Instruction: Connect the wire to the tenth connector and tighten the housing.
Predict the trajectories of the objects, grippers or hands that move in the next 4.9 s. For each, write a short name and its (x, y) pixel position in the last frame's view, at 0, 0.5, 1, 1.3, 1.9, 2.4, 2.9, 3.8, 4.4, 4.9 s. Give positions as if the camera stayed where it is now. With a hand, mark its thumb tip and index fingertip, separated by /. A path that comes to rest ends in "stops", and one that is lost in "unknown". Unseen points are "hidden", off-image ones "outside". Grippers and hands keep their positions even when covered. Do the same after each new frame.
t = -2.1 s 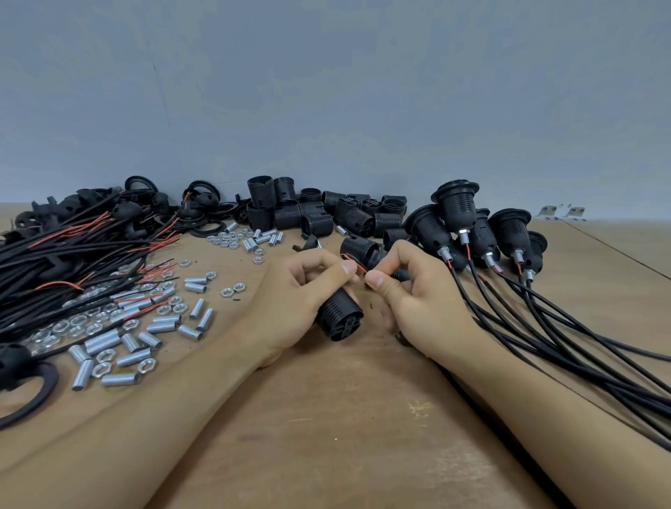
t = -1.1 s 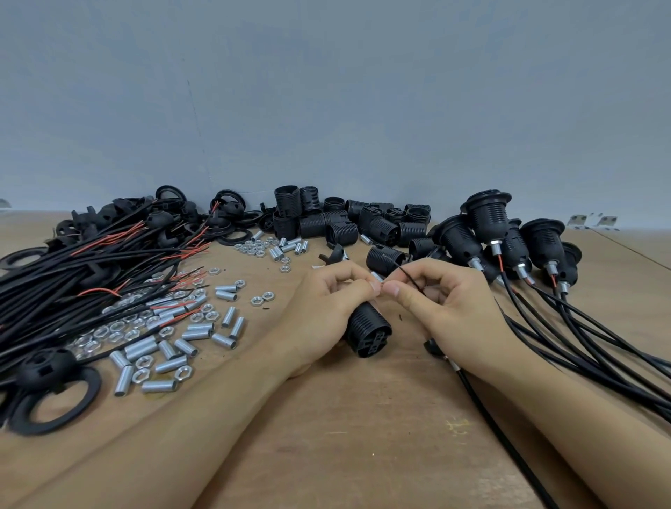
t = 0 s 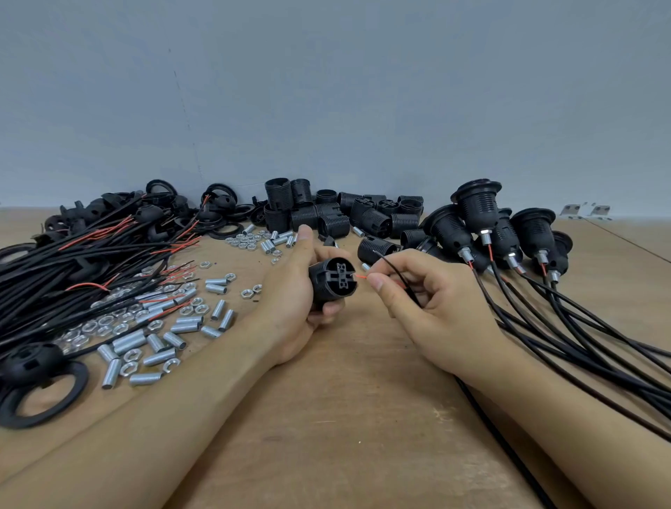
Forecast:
black threaded socket body: (331, 279) (337, 285) (342, 291) (339, 288) (340, 294) (341, 289) (338, 284) (341, 291) (345, 294) (348, 297)
black cable with red and black wires: (493, 432) (499, 443) (502, 447) (489, 434) (488, 440) (494, 436) (492, 437) (501, 441) (505, 447) (507, 449)
left hand: (308, 224)/(353, 259) (317, 223)/(357, 272) (323, 228)/(357, 278) (316, 233)/(343, 278) (316, 237)/(349, 285) (324, 237)/(350, 280) (317, 234)/(345, 274) (322, 235)/(355, 284) (326, 236)/(357, 289) (327, 236)/(360, 290)
right hand: (374, 276)/(367, 281) (367, 291)/(366, 302) (363, 294)/(367, 304) (358, 297)/(366, 308) (354, 304)/(363, 318) (367, 293)/(361, 301) (366, 275)/(365, 271) (365, 287)/(361, 289) stops

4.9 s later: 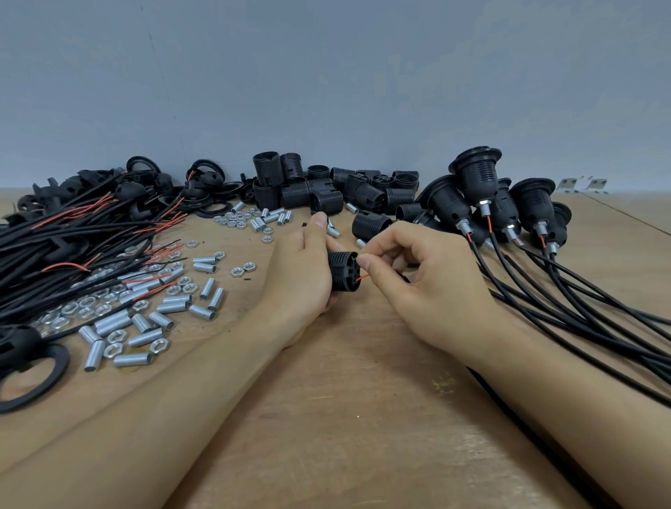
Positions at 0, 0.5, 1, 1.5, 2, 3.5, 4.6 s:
black cable with red and black wires: (510, 418) (506, 416) (508, 419) (511, 423) (502, 418) (501, 423) (488, 424)
left hand: (320, 208)/(356, 263) (317, 199)/(352, 249) (315, 199)/(352, 252) (316, 203)/(360, 256) (317, 200)/(347, 251) (310, 201)/(356, 255) (375, 258)/(375, 263)
right hand: (361, 260)/(359, 262) (363, 253)/(364, 257) (364, 257)/(364, 262) (364, 260)/(366, 268) (359, 255)/(358, 260) (361, 255)/(351, 239) (393, 225)/(385, 216)

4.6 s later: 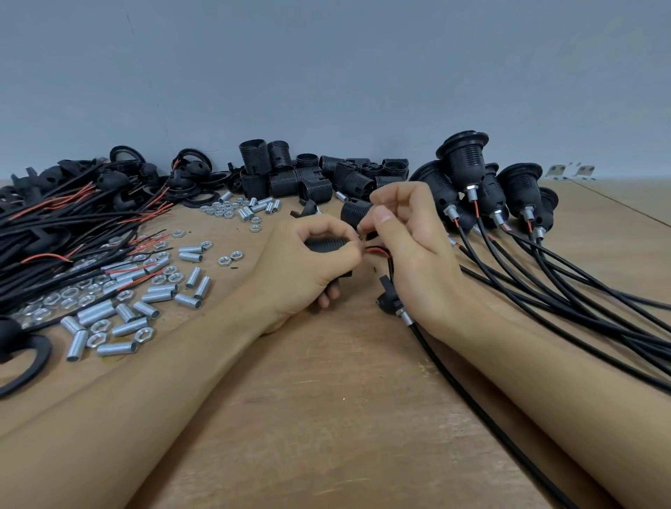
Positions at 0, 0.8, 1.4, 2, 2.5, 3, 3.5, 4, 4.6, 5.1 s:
black threaded socket body: (328, 250) (312, 253) (314, 251) (322, 264) (335, 269) (342, 274) (342, 268) (318, 266) stops
black cable with red and black wires: (472, 404) (350, 227) (356, 258) hidden hidden (414, 301) hidden hidden hidden hidden
black socket cap with metal stem: (389, 300) (391, 235) (378, 256) (360, 268) (362, 262) (365, 268) (357, 266) (350, 264) stops
black plastic ring: (199, 198) (199, 198) (199, 198) (199, 198) (199, 198) (199, 198) (199, 198) hidden hidden (217, 167)
left hand: (362, 244)/(361, 248) (344, 230)/(335, 238) (349, 254)/(346, 261) (359, 240)/(358, 258) (330, 212)/(351, 243) (327, 206)/(356, 227) (325, 198)/(356, 228) (246, 207)/(245, 213) (205, 194)/(209, 177) (213, 182)/(212, 162)
right hand: (379, 210)/(371, 200) (413, 249)/(378, 211) (355, 282)/(351, 235) (341, 296)/(340, 248) (347, 286)/(339, 237) (349, 293)/(350, 285) (334, 285)/(341, 283) (332, 277)/(330, 267) (331, 270)/(332, 266) (334, 271)/(332, 266)

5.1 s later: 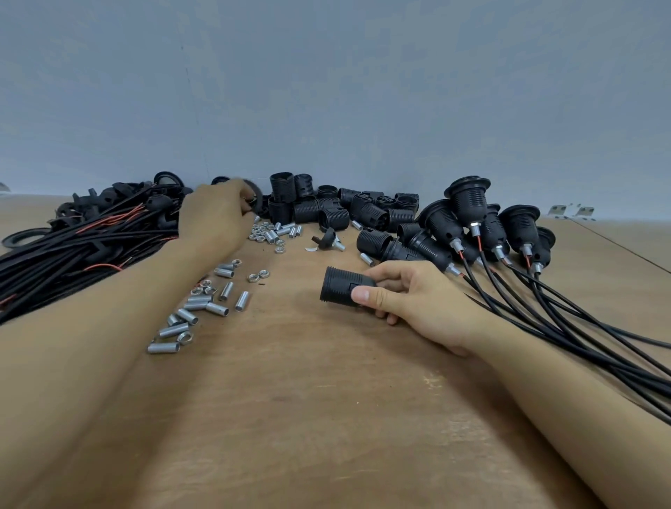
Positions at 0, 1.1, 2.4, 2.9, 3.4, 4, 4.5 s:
black threaded socket body: (341, 287) (358, 269) (357, 260) (360, 252) (359, 259) (360, 261) (368, 248)
black socket cap with metal stem: (368, 283) (385, 272) (385, 268) (389, 260) (387, 265) (386, 265) (393, 253)
black plastic ring: (252, 196) (337, 267) (343, 255) (350, 246) (348, 252) (349, 257) (358, 245)
left hand: (247, 208)/(247, 192) (323, 253)/(344, 258) (328, 252)/(347, 225) (300, 250)/(325, 234) (307, 264)/(338, 202) (289, 257)/(313, 222) (311, 275)/(351, 221)
right hand: (351, 293)/(350, 288) (362, 290)/(372, 257) (363, 280)/(377, 260) (367, 270)/(380, 255) (365, 276)/(376, 259) (364, 275)/(370, 257) (373, 263)/(380, 236)

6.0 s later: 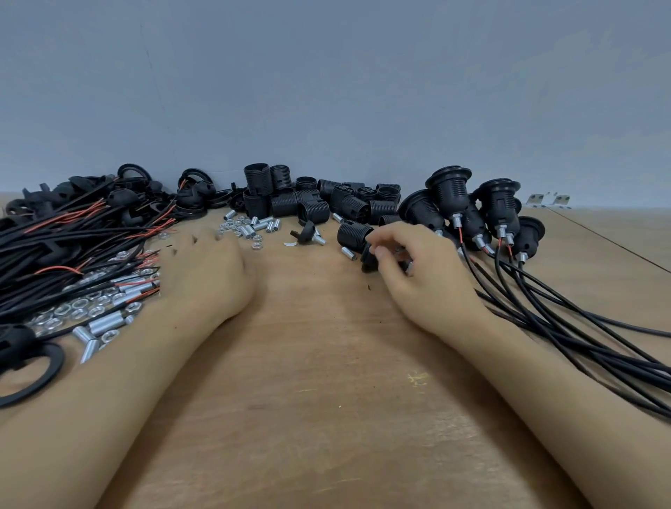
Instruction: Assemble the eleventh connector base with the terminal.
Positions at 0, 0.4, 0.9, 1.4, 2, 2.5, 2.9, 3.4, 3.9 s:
silver threaded tube: (347, 252) (347, 252) (360, 274) (352, 269) (341, 262) (341, 259) (342, 258) (341, 263) (342, 265)
left hand: (240, 255)/(226, 245) (233, 251)/(230, 255) (249, 254)/(266, 239) (264, 249)/(275, 246) (332, 270)/(333, 261) (331, 266)/(340, 258) (332, 259)/(340, 252) (333, 267)/(340, 251) (337, 277)/(338, 250)
right hand: (382, 250)/(366, 242) (346, 282)/(342, 264) (350, 275)/(341, 269) (348, 266)/(349, 262) (347, 270)/(351, 264) (349, 263)/(348, 251) (348, 259)/(349, 251) (345, 264)/(349, 252) (345, 253)/(348, 252)

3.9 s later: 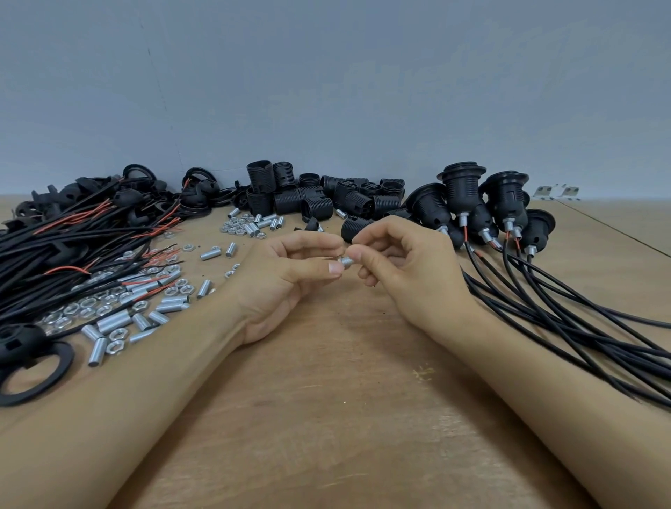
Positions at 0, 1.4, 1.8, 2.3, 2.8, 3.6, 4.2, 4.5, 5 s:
silver threaded tube: (346, 260) (346, 250) (342, 257) (331, 272) (334, 280) (329, 256) (336, 261) (338, 266) (335, 266)
silver hex nut: (350, 259) (350, 250) (346, 257) (327, 273) (332, 279) (331, 257) (337, 263) (341, 266) (341, 267)
left hand: (341, 273)/(342, 246) (294, 238)/(321, 208) (321, 244)/(329, 226) (327, 276)/(336, 268) (329, 283)/(337, 278) (326, 257)/(323, 246) (333, 268)/(330, 255) (334, 271)/(338, 261) (288, 255)/(290, 246)
right hand: (349, 248)/(352, 248) (354, 249)/(356, 255) (349, 252)/(352, 263) (376, 248)/(373, 248) (392, 246)/(388, 250) (329, 266)/(327, 258) (332, 268)/(336, 266) (343, 265)/(343, 272) (343, 265)/(348, 284)

